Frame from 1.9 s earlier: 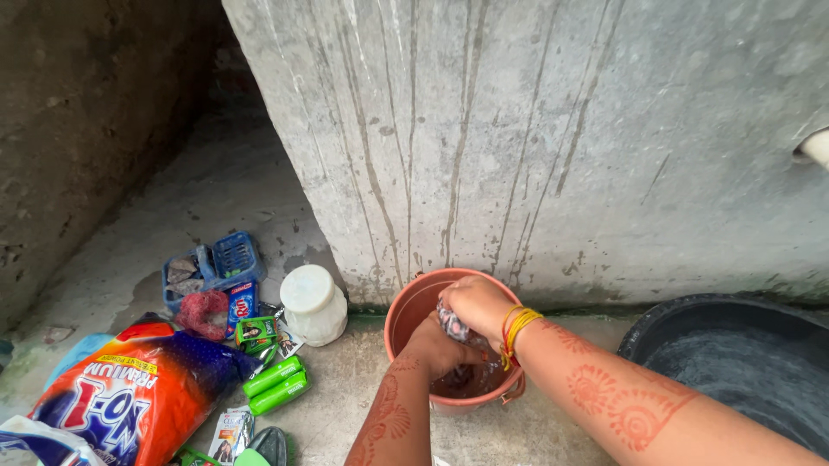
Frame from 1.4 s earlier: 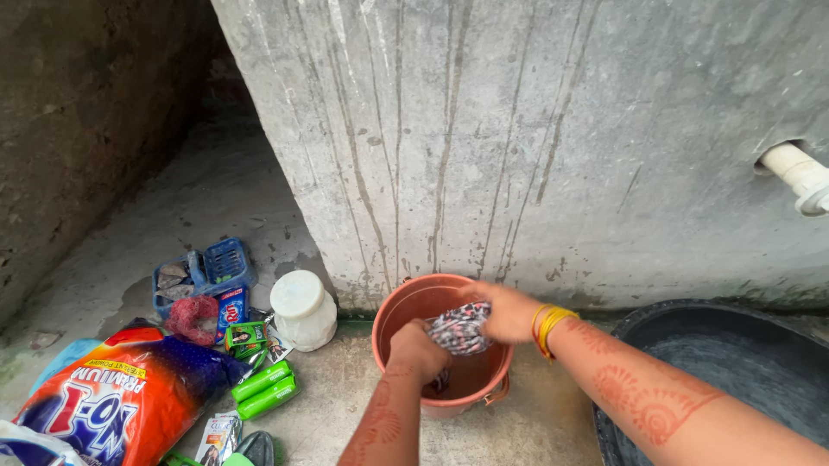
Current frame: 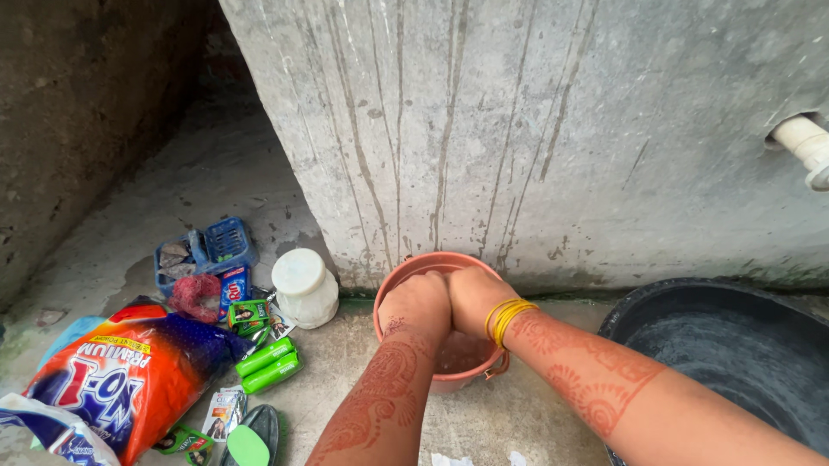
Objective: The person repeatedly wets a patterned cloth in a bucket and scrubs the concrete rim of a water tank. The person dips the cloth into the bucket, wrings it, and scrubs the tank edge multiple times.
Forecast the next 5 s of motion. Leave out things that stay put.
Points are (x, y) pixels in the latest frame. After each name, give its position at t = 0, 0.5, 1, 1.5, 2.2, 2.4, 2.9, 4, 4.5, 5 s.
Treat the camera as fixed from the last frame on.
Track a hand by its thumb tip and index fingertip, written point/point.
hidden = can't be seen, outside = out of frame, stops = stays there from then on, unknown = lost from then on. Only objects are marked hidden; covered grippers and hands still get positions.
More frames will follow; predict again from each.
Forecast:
pink and black leopard-print cloth: hidden (450, 305) (455, 305) (465, 254) hidden hidden hidden hidden hidden hidden
left hand: (435, 316)/(429, 293) (447, 325)/(448, 316) (443, 287)/(442, 275) (459, 249)/(457, 223) unknown
right hand: (452, 312)/(442, 298) (463, 307)/(449, 295) (465, 291)/(450, 285) (480, 194)/(467, 206) unknown

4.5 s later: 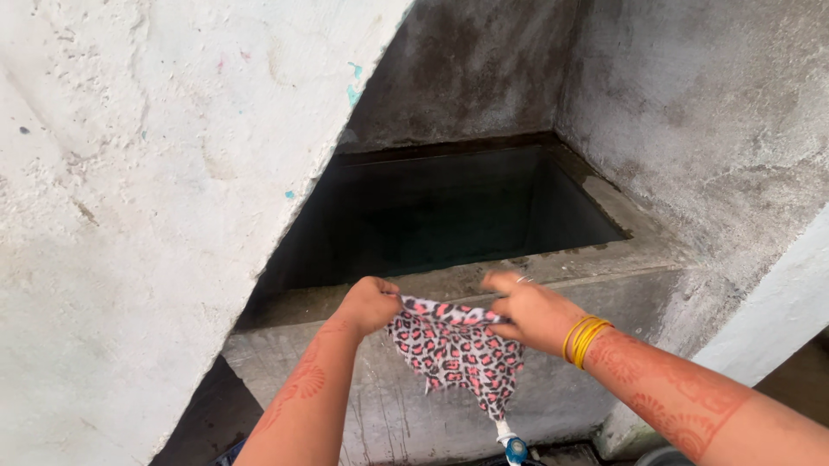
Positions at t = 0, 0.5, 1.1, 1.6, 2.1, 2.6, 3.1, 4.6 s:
pink and black leopard-print cloth: (460, 347) (449, 318) (461, 321) (456, 295) (437, 287) (447, 286) (446, 288) (417, 264)
left hand: (397, 301)/(398, 292) (416, 313)/(403, 308) (434, 319)/(420, 278) (449, 305)/(460, 286) (407, 266)/(427, 272) (412, 280)/(410, 283) (391, 316)/(379, 295) (370, 276)/(368, 273)
right hand: (488, 329)/(487, 315) (466, 302)/(466, 290) (472, 291)/(457, 273) (448, 265)/(448, 253) (459, 269)/(452, 256) (462, 262)/(456, 263) (456, 296)/(468, 284) (409, 271)/(415, 261)

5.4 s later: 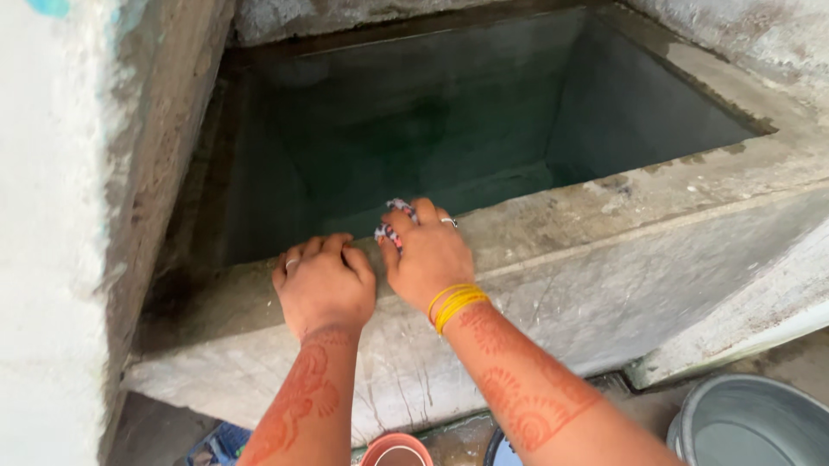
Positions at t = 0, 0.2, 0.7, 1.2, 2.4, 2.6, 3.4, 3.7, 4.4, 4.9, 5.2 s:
pink and black leopard-print cloth: (395, 223) (438, 213) (390, 233) (413, 261) (242, 270) (358, 248) (380, 240) (250, 266) (290, 241) (241, 240) (422, 227)
left hand: (349, 249)/(346, 241) (345, 250)/(344, 241) (349, 249)/(345, 240) (349, 241)/(344, 230) (239, 285)/(239, 258) (353, 264)/(364, 240) (364, 268)/(383, 252) (246, 285)/(258, 277) (283, 262)/(299, 258) (234, 258)/(251, 248) (401, 246)/(420, 241)
right hand: (383, 240)/(386, 218) (434, 231)/(434, 209) (374, 258)/(378, 228) (458, 201)/(475, 183) (464, 203)/(480, 214) stops

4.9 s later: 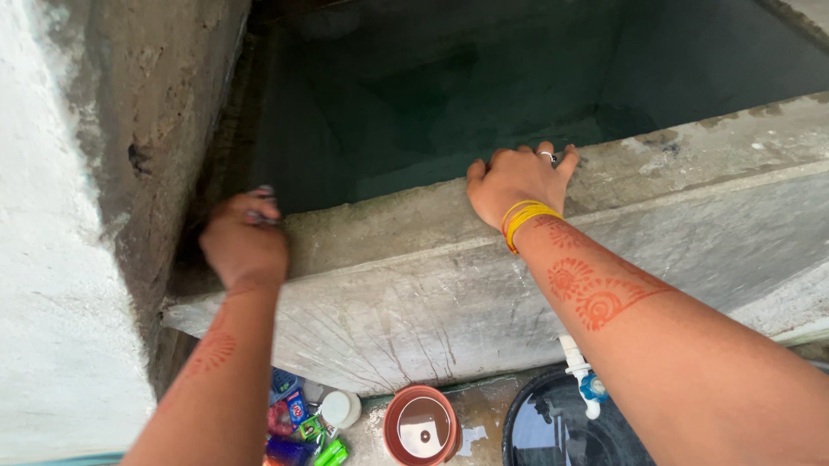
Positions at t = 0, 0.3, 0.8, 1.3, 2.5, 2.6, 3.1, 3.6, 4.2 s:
pink and black leopard-print cloth: (262, 207) (429, 194) (313, 210) (295, 211) (416, 222) (416, 222) (416, 222) (491, 174) (472, 183)
left hand: (259, 223)/(272, 214) (410, 214)/(427, 208) (311, 223)/(318, 228) (288, 237)/(293, 233) (347, 198)/(339, 190) (356, 197)/(353, 199) (362, 196)/(358, 211) (357, 193)/(354, 211) (351, 226)/(330, 202)
right hand: (481, 165)/(500, 184) (479, 166)/(500, 182) (481, 166)/(499, 183) (478, 168)/(495, 190) (477, 166)/(489, 176) (476, 167)/(489, 173) (446, 160)/(446, 162) (486, 181)/(480, 157) (470, 189)/(464, 166)

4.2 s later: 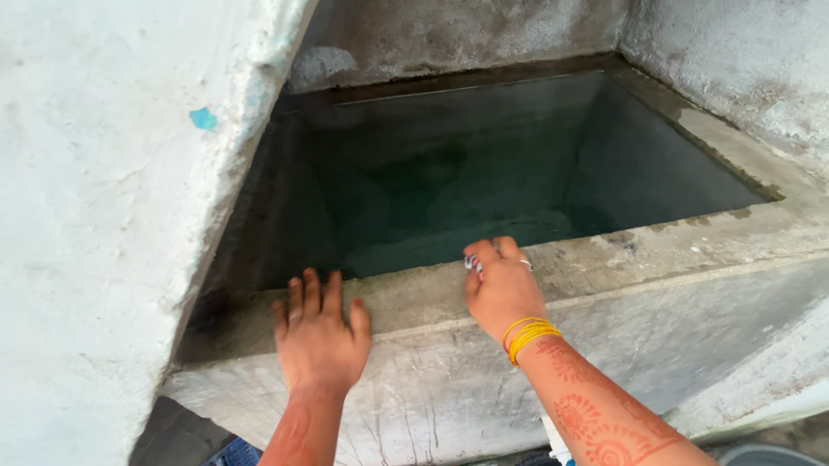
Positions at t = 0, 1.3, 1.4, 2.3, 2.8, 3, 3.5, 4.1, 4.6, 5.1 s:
pink and black leopard-print cloth: (474, 267) (358, 308) (330, 311) (268, 314) (286, 315) (267, 311) (318, 294) (382, 296) (367, 319) (404, 273)
left hand: (352, 301)/(329, 274) (349, 322)/(365, 286) (320, 331)/(338, 293) (266, 328)/(277, 289) (286, 336)/(295, 297) (266, 334)/(276, 297) (311, 315)/(325, 282) (400, 295)/(385, 256) (300, 307)/(280, 272) (300, 307)/(289, 273)
right hand: (471, 271)/(465, 250) (415, 307)/(421, 264) (413, 307)/(418, 264) (412, 301)/(418, 258) (413, 304)/(418, 259) (412, 305)/(418, 259) (411, 303)/(417, 257) (413, 300)/(418, 254) (409, 266)/(418, 237) (399, 298)/(383, 279)

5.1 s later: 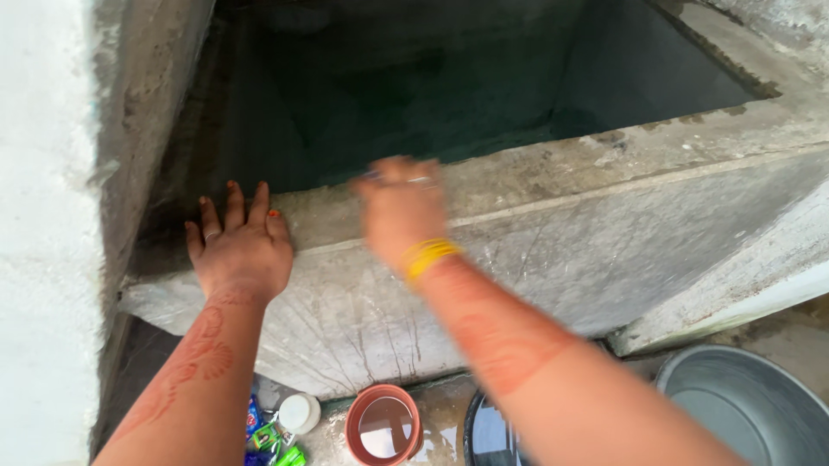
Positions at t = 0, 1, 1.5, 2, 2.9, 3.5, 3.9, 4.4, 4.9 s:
pink and black leopard-print cloth: (378, 177) (376, 152) (425, 155) (321, 182) (401, 166) (300, 213) (445, 147) (380, 192) (310, 179)
right hand: (375, 206)/(359, 187) (367, 177)/(369, 154) (426, 175)/(421, 147) (323, 207)/(314, 177) (410, 190)/(404, 164) (312, 242)/(303, 218) (440, 151)/(447, 139) (387, 215)/(378, 196) (307, 214)/(304, 190)

